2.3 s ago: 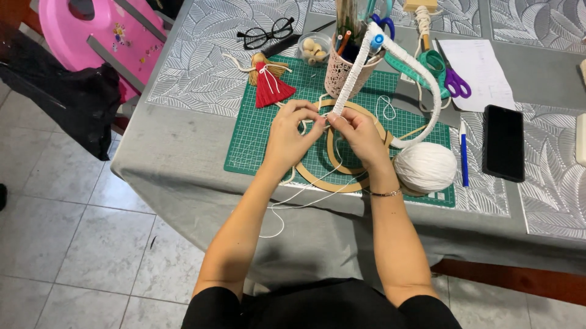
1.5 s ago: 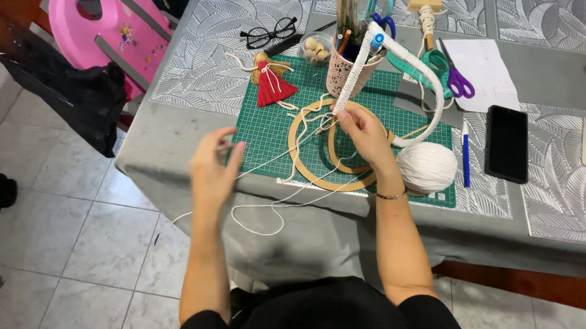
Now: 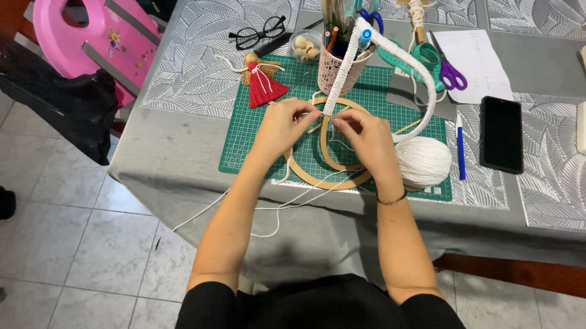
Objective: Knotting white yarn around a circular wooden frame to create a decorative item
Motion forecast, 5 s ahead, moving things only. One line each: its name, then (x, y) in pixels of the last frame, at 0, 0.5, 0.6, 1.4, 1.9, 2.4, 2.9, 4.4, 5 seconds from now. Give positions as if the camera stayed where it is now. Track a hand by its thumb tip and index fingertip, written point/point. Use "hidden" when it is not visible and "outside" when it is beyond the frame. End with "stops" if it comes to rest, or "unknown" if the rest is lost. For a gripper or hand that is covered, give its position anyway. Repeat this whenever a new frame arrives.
left hand: (317, 114)/(318, 114) (317, 115)/(318, 115) (315, 112)/(318, 114) (344, 141)/(343, 130) (308, 122)/(304, 134) (320, 118)/(318, 119) (314, 130)/(317, 129) (324, 122)/(323, 117) (324, 124)/(329, 116)

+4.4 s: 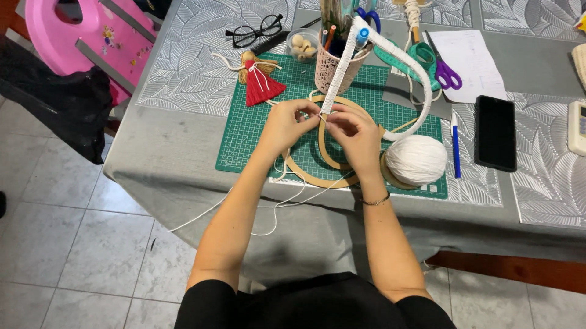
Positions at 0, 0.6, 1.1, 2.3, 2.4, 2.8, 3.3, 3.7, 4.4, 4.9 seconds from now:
white yarn strand: (302, 188) (302, 189) (300, 156) (292, 188) stops
left hand: (322, 119)/(321, 114) (322, 122)/(327, 114) (305, 112)/(312, 118) (312, 120)/(321, 110) (315, 119)/(318, 115) (309, 118)/(310, 109) (308, 110)/(310, 111) (306, 106)/(308, 109) (308, 108)/(320, 110) (314, 111)/(313, 119)
right hand: (324, 124)/(328, 117) (325, 123)/(327, 118) (354, 112)/(343, 118) (332, 134)/(333, 118) (333, 126)/(335, 121) (340, 118)/(343, 110) (334, 115)/(335, 114) (332, 115)/(335, 116) (304, 142)/(300, 136) (336, 121)/(341, 124)

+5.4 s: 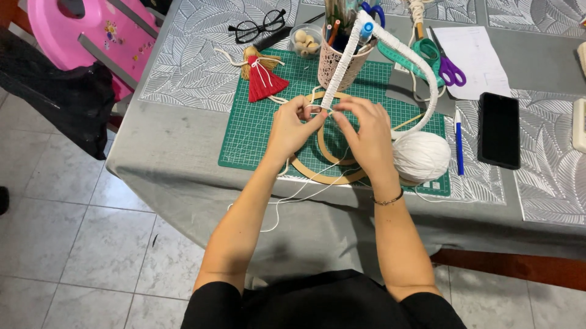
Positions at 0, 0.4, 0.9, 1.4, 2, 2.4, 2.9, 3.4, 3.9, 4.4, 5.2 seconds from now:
white yarn strand: (316, 174) (321, 171) (320, 172) (320, 171) (320, 171) (319, 173) (319, 173) (263, 147) (312, 180) (317, 188) (318, 189)
left hand: (326, 115)/(308, 120) (327, 115)/(310, 120) (319, 110)/(315, 115) (321, 115)/(308, 112) (315, 110)/(304, 109) (317, 114)/(315, 109) (290, 118)/(298, 126) (177, 139)/(173, 139) (312, 122)/(312, 120) (318, 107)/(316, 100) (315, 105)/(314, 105)
right hand: (334, 113)/(334, 109) (329, 123)/(324, 127) (326, 115)/(328, 110) (328, 118)/(346, 103) (317, 109)/(314, 110) (319, 109)/(318, 115) (318, 108)/(321, 116) (319, 110)/(321, 114) (335, 112)/(341, 100) (338, 116)/(340, 92) (335, 116)/(338, 117)

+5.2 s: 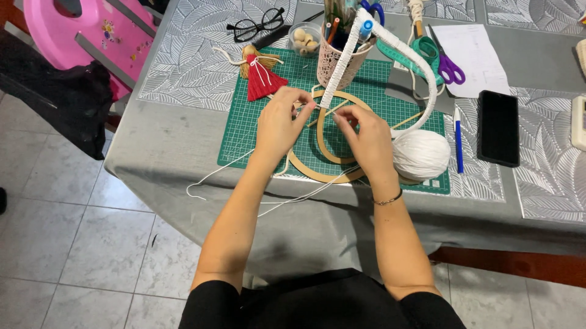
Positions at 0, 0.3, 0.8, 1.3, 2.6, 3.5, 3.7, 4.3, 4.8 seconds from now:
white yarn strand: (316, 189) (312, 191) (309, 148) (306, 171) (303, 170) (303, 171) (303, 172) (303, 171) (303, 141)
left hand: (313, 104)/(312, 104) (339, 136)/(335, 125) (302, 110)/(303, 127) (320, 109)/(318, 108) (311, 117)/(306, 107) (318, 116)/(323, 116) (318, 116)/(325, 114) (317, 116)/(320, 115) (315, 116)/(318, 118)
right hand: (332, 116)/(336, 116) (334, 118)/(336, 120) (325, 116)/(333, 113) (323, 114)/(338, 115) (322, 116)/(336, 113) (330, 115)/(335, 109) (329, 115)/(328, 108) (331, 112)/(334, 112) (351, 104)/(341, 112)

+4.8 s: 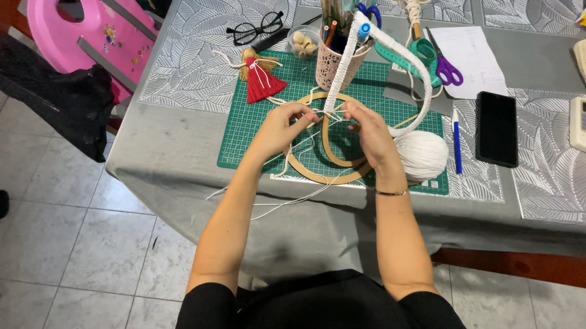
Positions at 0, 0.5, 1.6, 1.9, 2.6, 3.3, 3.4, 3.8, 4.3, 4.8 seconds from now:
white yarn strand: (302, 142) (345, 118) (321, 188) (324, 184) (335, 178) (338, 174) (338, 175) (333, 165) (334, 158) (323, 166)
left hand: (314, 116)/(317, 118) (275, 112)/(275, 125) (311, 109)/(313, 110) (304, 111)/(302, 91) (322, 121)/(320, 117) (323, 118)/(319, 120) (324, 119)/(320, 119) (316, 116)/(321, 108) (317, 115)/(317, 110) (307, 114)/(313, 115)
right hand: (350, 105)/(340, 113) (467, 130)/(456, 154) (335, 111)/(334, 115) (336, 115)/(340, 111) (337, 120)/(338, 124) (332, 121)/(325, 128) (328, 123)/(323, 127) (320, 120)/(328, 113) (332, 116)/(330, 106) (315, 110)/(313, 112)

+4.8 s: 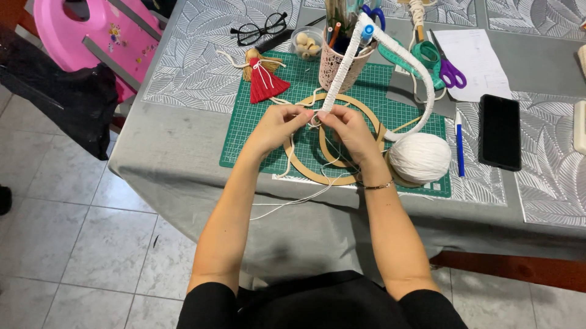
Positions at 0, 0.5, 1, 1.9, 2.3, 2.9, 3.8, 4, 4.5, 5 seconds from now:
white yarn strand: (325, 167) (325, 168) (265, 125) (323, 113) (319, 186) (319, 186) (317, 157) (315, 168) stops
left hand: (310, 115)/(315, 117) (314, 117)/(313, 115) (196, 128)/(198, 144) (311, 112)/(309, 113) (317, 116)/(316, 112) (317, 109)/(314, 110) (305, 112)/(306, 126) (294, 112)/(286, 123) (314, 110)/(314, 112) (315, 124)/(319, 119)
right hand: (318, 111)/(316, 113) (318, 111)/(315, 114) (322, 114)/(321, 116) (377, 117)/(380, 119) (334, 121)/(332, 110) (343, 117)/(344, 119) (330, 119)/(336, 120) (324, 120)/(334, 118) (323, 118)/(342, 116) (324, 119)/(340, 115)

